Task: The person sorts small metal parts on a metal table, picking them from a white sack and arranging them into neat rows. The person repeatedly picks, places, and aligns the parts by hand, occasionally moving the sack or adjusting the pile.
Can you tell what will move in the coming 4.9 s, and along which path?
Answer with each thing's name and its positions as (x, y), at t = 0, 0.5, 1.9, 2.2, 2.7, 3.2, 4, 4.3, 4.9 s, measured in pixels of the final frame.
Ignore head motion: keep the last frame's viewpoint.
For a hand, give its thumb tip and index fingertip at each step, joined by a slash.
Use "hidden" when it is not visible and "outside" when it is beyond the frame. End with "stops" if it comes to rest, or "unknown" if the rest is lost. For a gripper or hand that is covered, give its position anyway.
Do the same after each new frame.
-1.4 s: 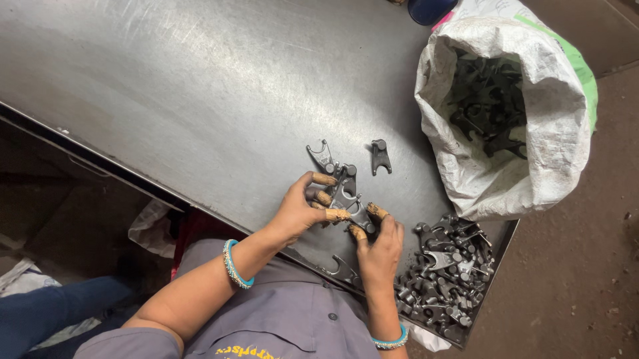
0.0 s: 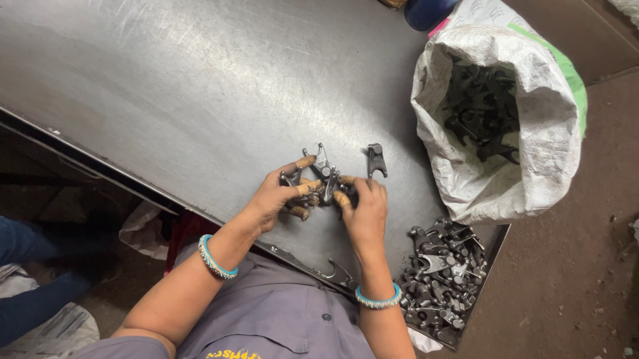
bunch of metal shift forks: (300, 189) (328, 194) (322, 222) (294, 208) (291, 201) (317, 221) (297, 202) (305, 206) (431, 138)
dark metal shift fork: (330, 186) (373, 228) hidden hidden hidden hidden hidden hidden hidden
dark metal shift fork: (375, 161) (375, 161) (369, 213) (336, 204) (360, 218) (381, 221) (306, 197) (313, 203) hidden
silver metal shift fork: (321, 163) (321, 163) (321, 163) (321, 163) (321, 163) (321, 163) (334, 170) (382, 190) (486, 152)
left hand: (311, 187)/(315, 160) (339, 203)/(342, 177) (324, 193)/(348, 193) (291, 176)/(316, 179) (282, 172)/(307, 173) (314, 194)/(337, 196) (287, 177)/(308, 174) (297, 182)/(318, 178) (438, 109)/(444, 103)
right hand: (337, 196)/(346, 178) (388, 224)/(388, 207) (374, 212)/(377, 196) (333, 211)/(343, 191) (354, 233)/(366, 224) (399, 228)/(386, 223) (339, 185)/(357, 165) (396, 202)/(397, 196) (483, 164)/(483, 159)

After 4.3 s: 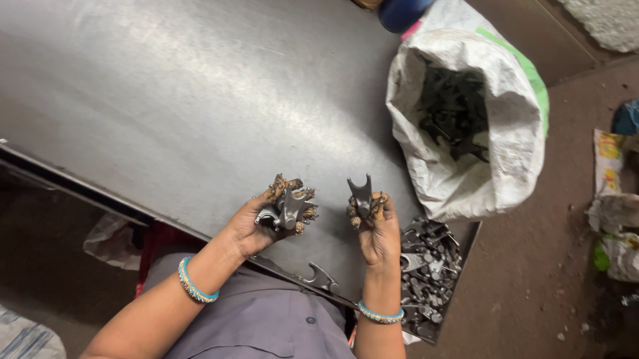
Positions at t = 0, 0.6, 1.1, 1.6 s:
bunch of metal shift forks: (285, 210) (407, 140) hidden hidden
silver metal shift fork: (361, 196) (436, 154) hidden hidden
left hand: (276, 187)/(297, 181) (413, 112)/(418, 106) (338, 154)/(346, 142) (257, 195)/(253, 179)
right hand: (374, 203)/(375, 197) (455, 164)/(455, 159) (386, 214)/(395, 199) (322, 295)/(339, 274)

